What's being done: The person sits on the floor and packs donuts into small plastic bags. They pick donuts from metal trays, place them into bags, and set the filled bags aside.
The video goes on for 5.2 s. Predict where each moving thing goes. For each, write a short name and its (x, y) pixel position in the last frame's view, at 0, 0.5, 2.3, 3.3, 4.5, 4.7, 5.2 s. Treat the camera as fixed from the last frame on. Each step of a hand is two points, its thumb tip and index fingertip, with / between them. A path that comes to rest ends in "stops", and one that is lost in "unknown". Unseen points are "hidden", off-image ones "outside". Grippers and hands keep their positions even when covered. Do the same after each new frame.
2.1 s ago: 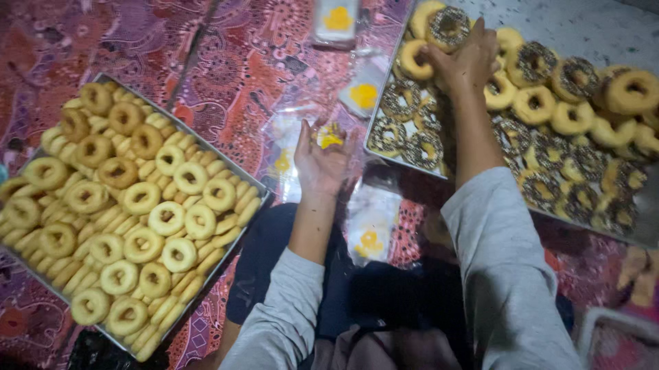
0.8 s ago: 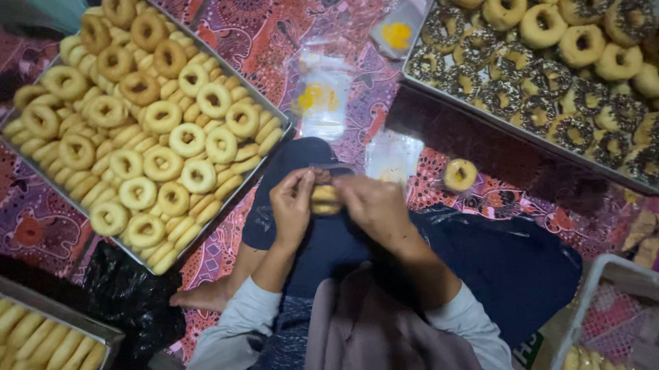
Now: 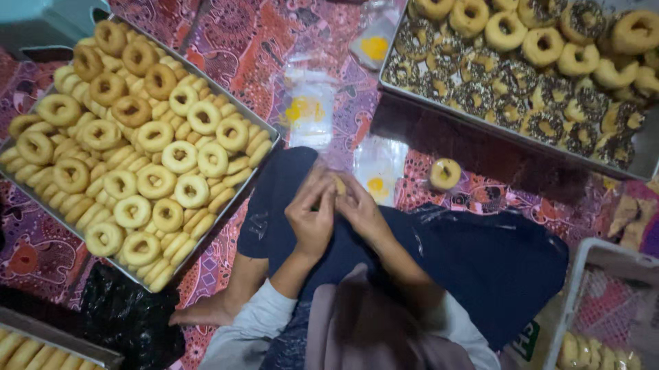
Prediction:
chocolate sprinkle donut: (338, 186) (316, 162) hidden hidden hidden hidden hidden
clear plastic bag with yellow logo: (336, 183) (316, 162) hidden hidden hidden hidden hidden
chocolate sprinkle donut: outside outside outside outside (400, 81) (388, 66) (292, 198)
clear plastic bag with yellow logo: hidden hidden (375, 149) (415, 50) (374, 53) (388, 63) (293, 189)
left hand: (321, 186)/(317, 173) (295, 174)/(298, 181) (383, 154)/(386, 152) (397, 57)/(410, 40) (345, 46)/(373, 26) (385, 113)/(370, 74) (283, 176)/(290, 173)
right hand: (337, 204)/(337, 177) (348, 163)/(348, 166) (516, 197)/(529, 188) (404, 99)/(406, 73) (389, 85)/(413, 40) (389, 95)/(408, 48) (309, 189)/(305, 182)

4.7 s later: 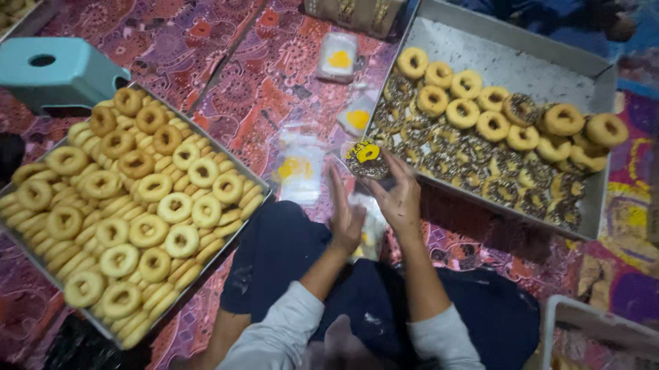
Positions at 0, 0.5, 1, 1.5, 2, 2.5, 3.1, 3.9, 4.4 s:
chocolate sprinkle donut: (367, 160) (284, 272) (296, 281) (307, 289) (312, 267) (419, 239) (431, 245) stops
clear plastic bag with yellow logo: (367, 157) (285, 263) (297, 274) (308, 284) (312, 264) (418, 239) (431, 245) stops
clear plastic bag with yellow logo: hidden hidden hidden hidden hidden (368, 230) (381, 219) (396, 158) (348, 142)
left hand: (366, 198)/(353, 165) (275, 250)/(282, 248) (289, 259)/(292, 252) (278, 259)/(284, 251) (294, 259)/(294, 265) (365, 229)/(365, 217) (372, 193)/(368, 175) (396, 187)/(394, 178) (341, 139)/(336, 130)
right hand: (369, 182)/(382, 147) (298, 264)/(295, 258) (308, 250)/(297, 222) (318, 265)/(308, 254) (330, 255)/(332, 257) (428, 229)/(434, 222) (393, 207)/(397, 196) (398, 184)/(396, 165) (420, 104)/(449, 103)

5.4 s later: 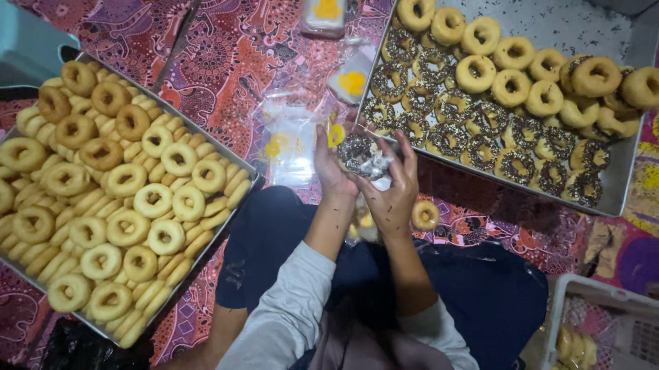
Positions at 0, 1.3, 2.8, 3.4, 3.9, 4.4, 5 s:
chocolate sprinkle donut: (357, 152) hidden (426, 205) (425, 217) stops
clear plastic bag with yellow logo: (348, 144) hidden (426, 205) (425, 217) stops
left hand: (317, 129)/(336, 109) (287, 244)/(288, 234) (364, 194)/(365, 183) (382, 192)/(371, 175) (359, 184)/(358, 177) (350, 184)/(344, 168) (368, 191)/(368, 184)
right hand: (350, 175)/(379, 141) (291, 246)/(277, 225) (436, 198)/(437, 193) (392, 187)/(391, 182) (405, 199)/(410, 182) (370, 194)/(367, 194) (396, 193)/(391, 187)

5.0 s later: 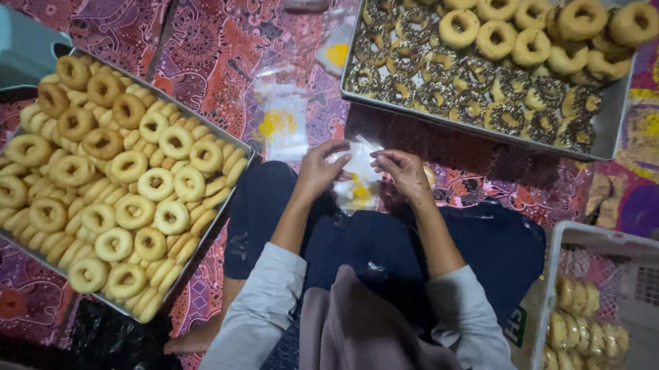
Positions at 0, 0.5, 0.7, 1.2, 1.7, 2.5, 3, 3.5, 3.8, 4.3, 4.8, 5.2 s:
chocolate sprinkle donut: (459, 28) (459, 28) (459, 28) (445, 37) (413, 36) (375, 116) (347, 110) (261, 242) (257, 247) (274, 229) (275, 217) (291, 218)
clear plastic bag with yellow logo: (358, 175) (360, 173) (387, 110) (342, 89) (330, 89) (329, 98) (344, 103) (264, 232) (261, 240) (276, 222) (278, 216) (292, 217)
left hand: (347, 160)/(347, 153) (350, 137)/(351, 131) (389, 144)/(388, 131) (320, 73)/(331, 74) (310, 75)/(321, 71) (300, 93)/(320, 77) (353, 167)/(332, 122) (248, 220)/(254, 215) (249, 224)/(253, 217) (253, 228)/(249, 216) (251, 221)/(256, 223) (280, 229)/(280, 233)
right hand: (376, 160)/(371, 155) (380, 156)/(380, 140) (393, 145)/(389, 122) (443, 54)/(433, 29) (422, 62)/(417, 22) (364, 128)/(387, 92) (346, 138)/(364, 93) (269, 222)/(273, 216) (254, 239)/(243, 224) (291, 244)/(289, 212) (301, 207)/(300, 204) (321, 216)/(319, 211)

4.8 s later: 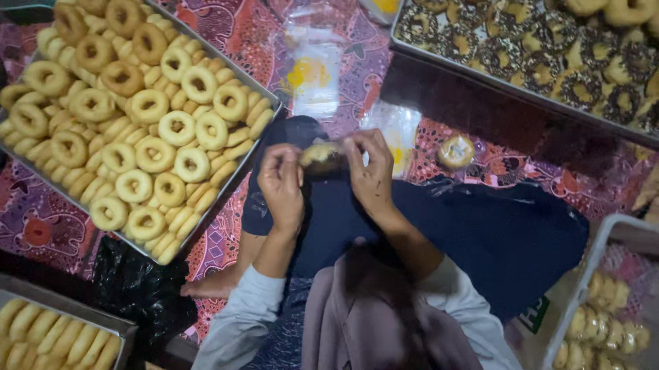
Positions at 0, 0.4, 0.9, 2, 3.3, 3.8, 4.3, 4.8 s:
chocolate sprinkle donut: (321, 156) (333, 161) (456, 142) hidden hidden hidden hidden hidden
clear plastic bag with yellow logo: (321, 156) (333, 161) (456, 142) hidden hidden hidden hidden hidden
clear plastic bag with yellow logo: hidden hidden hidden hidden (409, 128) (432, 130) (441, 142) (441, 124)
left hand: (295, 157)/(299, 160) (323, 171)/(322, 175) (452, 144)/(444, 132) (382, 109)/(374, 100) (406, 114)/(398, 95) (427, 112)/(427, 109) (449, 128)/(448, 108) (439, 108)/(441, 99)
right hand: (350, 149)/(348, 146) (363, 164)/(360, 159) (466, 136)/(482, 128) outside (417, 130)/(417, 126) (454, 114)/(460, 96) (467, 111)/(478, 90) (474, 110)/(466, 98)

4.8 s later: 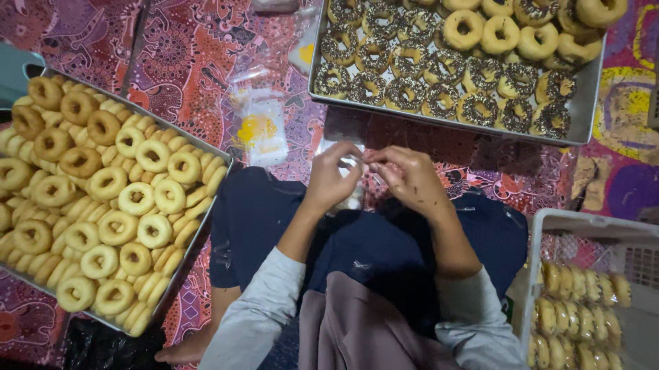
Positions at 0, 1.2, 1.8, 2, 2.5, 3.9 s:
chocolate sprinkle donut: (463, 29) (457, 24) (318, 148) (304, 140) (255, 181) (216, 252)
clear plastic bag with yellow logo: (360, 173) (301, 97) (320, 123) (316, 118) (273, 155) (242, 227)
left hand: (357, 158)/(357, 149) (279, 94)/(296, 90) (302, 129)/(323, 102) (346, 174)/(313, 146) (301, 201)/(283, 191) (227, 222)/(229, 212)
right hand: (382, 158)/(374, 148) (435, 56)/(478, 8) (333, 163)/(345, 126) (335, 155)/(345, 120) (297, 183)/(298, 148) (289, 192)/(282, 173)

